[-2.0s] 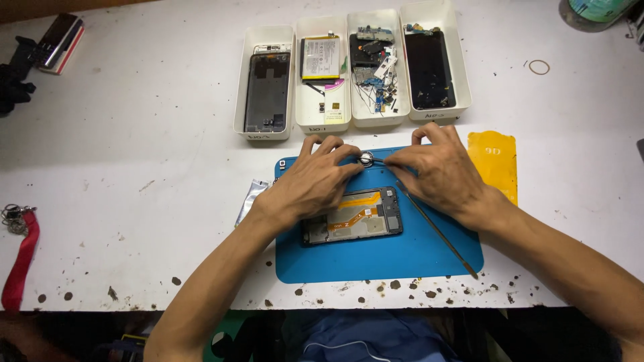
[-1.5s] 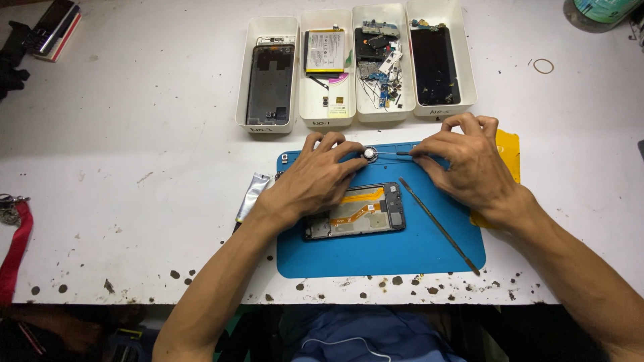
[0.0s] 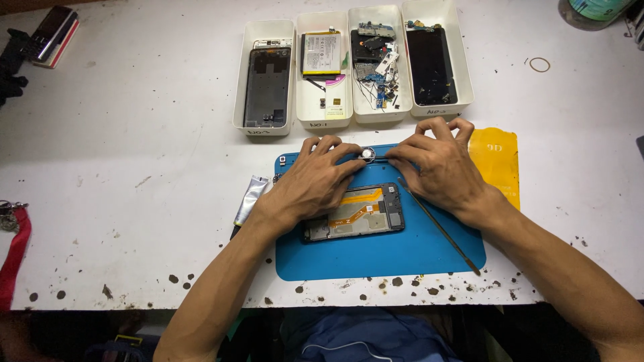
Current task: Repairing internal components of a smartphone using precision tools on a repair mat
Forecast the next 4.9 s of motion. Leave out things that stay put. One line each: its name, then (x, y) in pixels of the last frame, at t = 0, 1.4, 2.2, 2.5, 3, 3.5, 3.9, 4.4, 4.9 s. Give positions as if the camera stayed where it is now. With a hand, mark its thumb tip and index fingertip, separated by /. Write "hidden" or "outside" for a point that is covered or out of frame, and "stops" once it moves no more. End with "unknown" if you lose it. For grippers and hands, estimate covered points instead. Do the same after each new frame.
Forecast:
small black screwdriver: (387, 158) (439, 181) (448, 193) stops
long metal spudger: (441, 228) (441, 228) (437, 222) (443, 210) (416, 183) (414, 181) (415, 183) (425, 192) (437, 180)
opened phone frame with orange flex cables: (353, 213) (353, 213) (353, 213) (353, 213) (353, 213) (353, 213) (353, 213) (362, 215) (369, 214)
left hand: (349, 178)/(364, 165) (355, 178)/(367, 159) (372, 241)/(372, 191) (374, 243)/(371, 190) (377, 239)/(372, 190) (374, 239)/(372, 191) (376, 239)/(371, 190) (395, 240)/(388, 178) (384, 233)/(391, 184)
right hand: (393, 158)/(390, 154) (444, 178)/(428, 170) (422, 227)/(430, 212) (436, 208)/(438, 208) (391, 193)/(395, 191) (385, 190)/(401, 198) (380, 193)/(393, 198) (398, 201)/(389, 187) (425, 181)/(420, 183)

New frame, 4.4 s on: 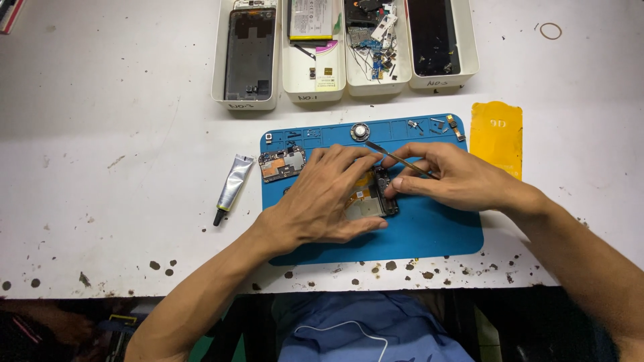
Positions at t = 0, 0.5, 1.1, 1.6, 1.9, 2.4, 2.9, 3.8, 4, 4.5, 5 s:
long metal spudger: (423, 172) (434, 159) (428, 196) stops
opened phone frame with orange flex cables: (354, 197) (362, 196) (354, 196) (339, 201) (339, 203) (357, 214) (360, 213) (355, 215) stops
black phone speaker module: (383, 191) (373, 191) (368, 191) (313, 180) (258, 199) (293, 187) (292, 189) (284, 194) stops
left hand: (389, 225)/(383, 157) (377, 216)/(386, 163) (369, 212)/(382, 168) (316, 180)/(324, 145) (263, 195)/(261, 160) (297, 196)/(314, 172) (281, 209)/(292, 197) (255, 219)/(250, 202) (271, 237)/(262, 223) (317, 257)/(301, 223) (293, 244)/(298, 225)
right hand: (393, 182)/(383, 167) (422, 160)/(416, 163) (412, 185)/(416, 177) (407, 181)/(412, 171) (383, 228)/(368, 167) (402, 236)/(384, 176) (400, 235)/(381, 177) (512, 219)/(527, 201) (484, 237)/(491, 225) (470, 242)/(479, 225) (476, 244)/(481, 218)

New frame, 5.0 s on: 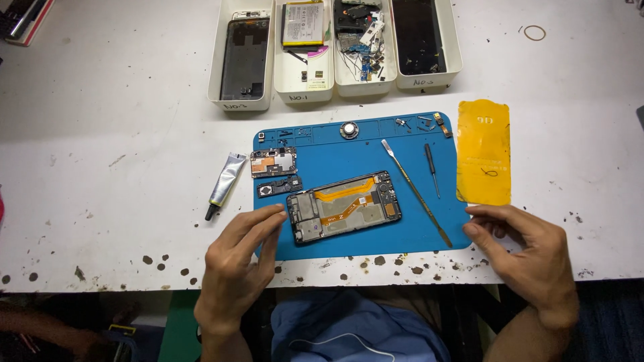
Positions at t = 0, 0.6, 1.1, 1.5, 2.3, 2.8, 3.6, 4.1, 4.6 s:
long metal spudger: (417, 192) (417, 192) (426, 143) (459, 126) (448, 134) (447, 140) (439, 130) stops
opened phone frame with orange flex cables: (344, 207) (350, 205) (347, 204) (353, 199) (355, 200) stops
left hand: (279, 232)/(283, 213) (341, 190)/(337, 187) (349, 189)/(349, 181) (360, 205)/(351, 182) (357, 230)/(356, 180) (358, 231)/(355, 181) (358, 227)/(356, 179) (357, 225)/(369, 181) (361, 227)/(371, 176)
right hand: (466, 236)/(470, 210) (423, 180)/(443, 178) (418, 169)/(419, 169) (415, 141)/(406, 145) (402, 153)/(399, 158) (397, 158)/(396, 161) (403, 144)/(397, 157) stops

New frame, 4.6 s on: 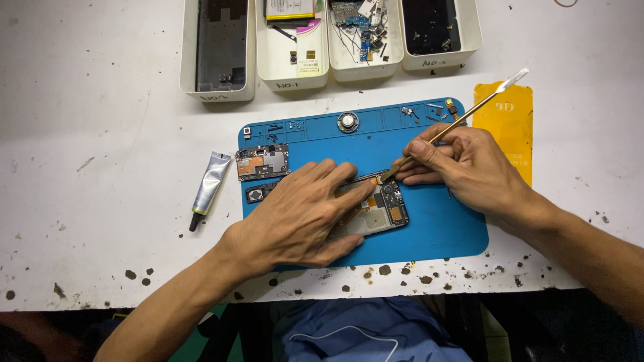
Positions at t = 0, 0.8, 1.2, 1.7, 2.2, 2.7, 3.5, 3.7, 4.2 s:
long metal spudger: (455, 125) (460, 128) (489, 107) (436, 182) (442, 197) (436, 195) stops
left hand: (364, 240)/(374, 183) (362, 243)/(380, 175) (363, 245)/(370, 184) (363, 247)/(366, 185) (363, 240)/(372, 180) (370, 249)/(383, 181) (265, 194)/(269, 163) (262, 196)/(268, 161) (273, 194)/(277, 159)
right hand: (410, 146)/(404, 156) (405, 154)/(395, 165) (440, 144)/(431, 157) (439, 221)/(430, 189) (432, 221)/(444, 208) (418, 199)/(448, 219) (419, 201)/(444, 219) (420, 199)/(457, 219) (424, 198)/(451, 220)

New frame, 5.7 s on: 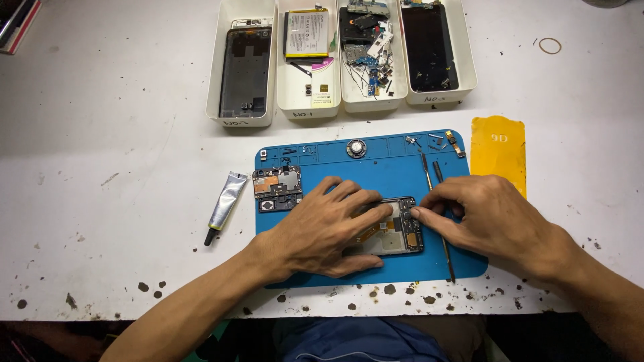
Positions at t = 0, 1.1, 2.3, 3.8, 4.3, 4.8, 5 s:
long metal spudger: (438, 216) (438, 216) (438, 216) (543, 129) (533, 133) (530, 136) (518, 137)
opened phone frame with orange flex cables: (370, 229) (371, 229) (372, 228) (382, 222) stops
right hand: (416, 217)/(423, 209) (407, 208)/(423, 208) (436, 210)/(450, 204) (491, 164)/(498, 146) (478, 170)/(489, 151) (475, 164)/(489, 152) (469, 169)/(475, 154)

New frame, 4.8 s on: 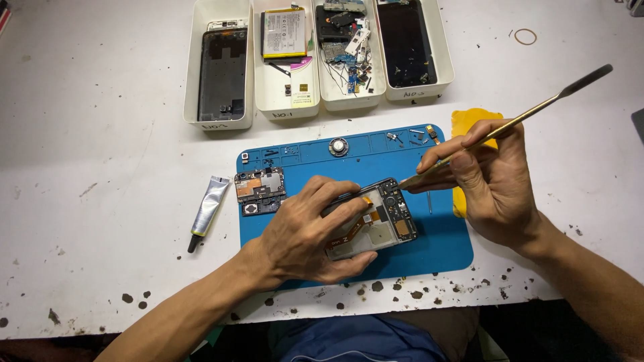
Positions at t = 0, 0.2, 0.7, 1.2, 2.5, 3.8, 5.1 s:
long metal spudger: (504, 127) (493, 128) (427, 187) (408, 200) (422, 171) (432, 144) (435, 141)
left hand: (375, 255)/(365, 202) (375, 253)/(368, 203) (365, 257)/(365, 209) (368, 255)/(361, 213) (367, 257)/(369, 209) (366, 255)/(367, 205) (368, 259)/(379, 186)
right hand: (453, 157)/(465, 144) (447, 162)/(452, 147) (415, 197)/(401, 193) (396, 207)/(386, 194) (417, 180)/(397, 185) (408, 167)/(415, 157) (409, 166)/(414, 152)

